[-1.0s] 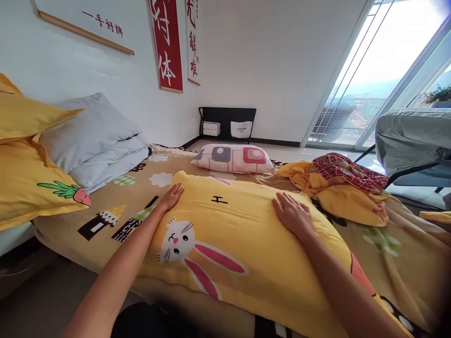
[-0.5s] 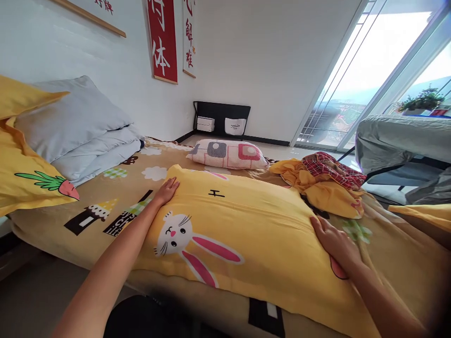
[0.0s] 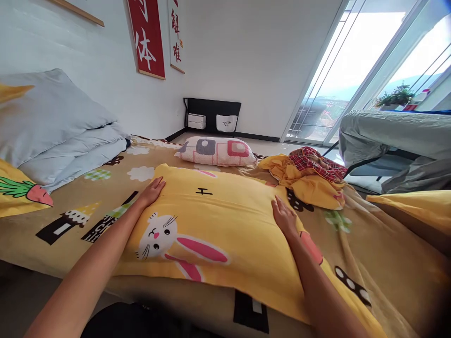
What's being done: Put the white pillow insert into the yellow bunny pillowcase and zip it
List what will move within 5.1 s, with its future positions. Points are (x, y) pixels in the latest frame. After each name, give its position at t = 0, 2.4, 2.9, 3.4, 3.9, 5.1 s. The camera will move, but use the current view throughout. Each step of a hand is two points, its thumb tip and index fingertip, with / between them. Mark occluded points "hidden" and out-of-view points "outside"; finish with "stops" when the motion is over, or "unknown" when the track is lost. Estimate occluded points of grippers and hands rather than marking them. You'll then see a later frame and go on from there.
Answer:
left hand: (164, 181)/(162, 177) (113, 233)/(115, 244) unknown

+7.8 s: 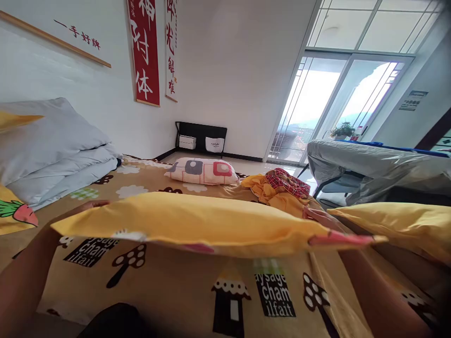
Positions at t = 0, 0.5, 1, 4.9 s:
yellow bunny pillow: (208, 223) (209, 255) (200, 240) (199, 238)
left hand: (105, 213)/(110, 209) (148, 197)/(146, 206) (142, 204)/(140, 213) (98, 235)/(99, 243)
right hand: (303, 211)/(299, 217) (274, 210)/(282, 223) (266, 219)/(263, 228) (303, 278)/(303, 288)

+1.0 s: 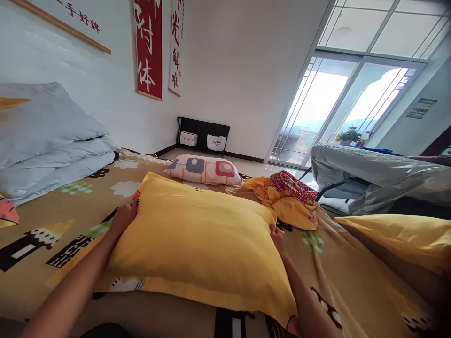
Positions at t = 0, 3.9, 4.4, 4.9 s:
left hand: (139, 200)/(136, 209) (89, 233)/(89, 242) (90, 234)/(85, 243) (126, 204)/(117, 206)
right hand: (271, 223)/(267, 232) (311, 290)/(309, 301) (313, 291)/(315, 303) (308, 249)/(306, 244)

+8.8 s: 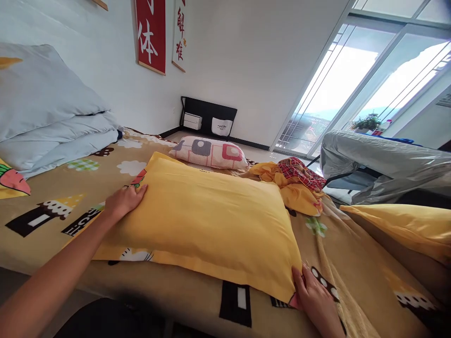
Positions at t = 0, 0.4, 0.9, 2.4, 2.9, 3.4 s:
yellow bunny pillow: (206, 222) (213, 218) (211, 214) (208, 215) (208, 224) (212, 223)
left hand: (150, 183)/(144, 188) (200, 197)/(208, 187) (161, 191)/(166, 173) (112, 213)/(110, 210) (110, 208)/(103, 221) (183, 180)/(182, 170)
right hand: (295, 273)/(295, 264) (225, 211)/(223, 195) (273, 222)/(272, 207) (311, 268)/(311, 256) (313, 287)/(306, 280) (320, 295)/(311, 288)

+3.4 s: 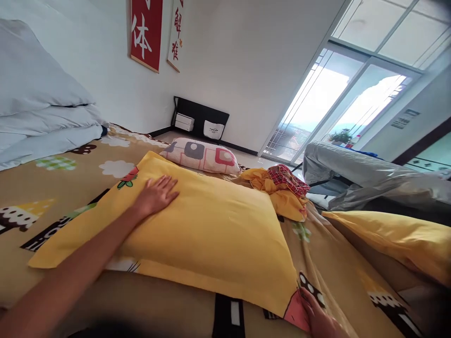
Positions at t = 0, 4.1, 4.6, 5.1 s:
left hand: (174, 186)/(173, 175) (164, 170)/(160, 172) (174, 174)/(174, 172) (161, 173)/(157, 171)
right hand: (306, 301)/(296, 293) (231, 188)/(229, 189) unknown

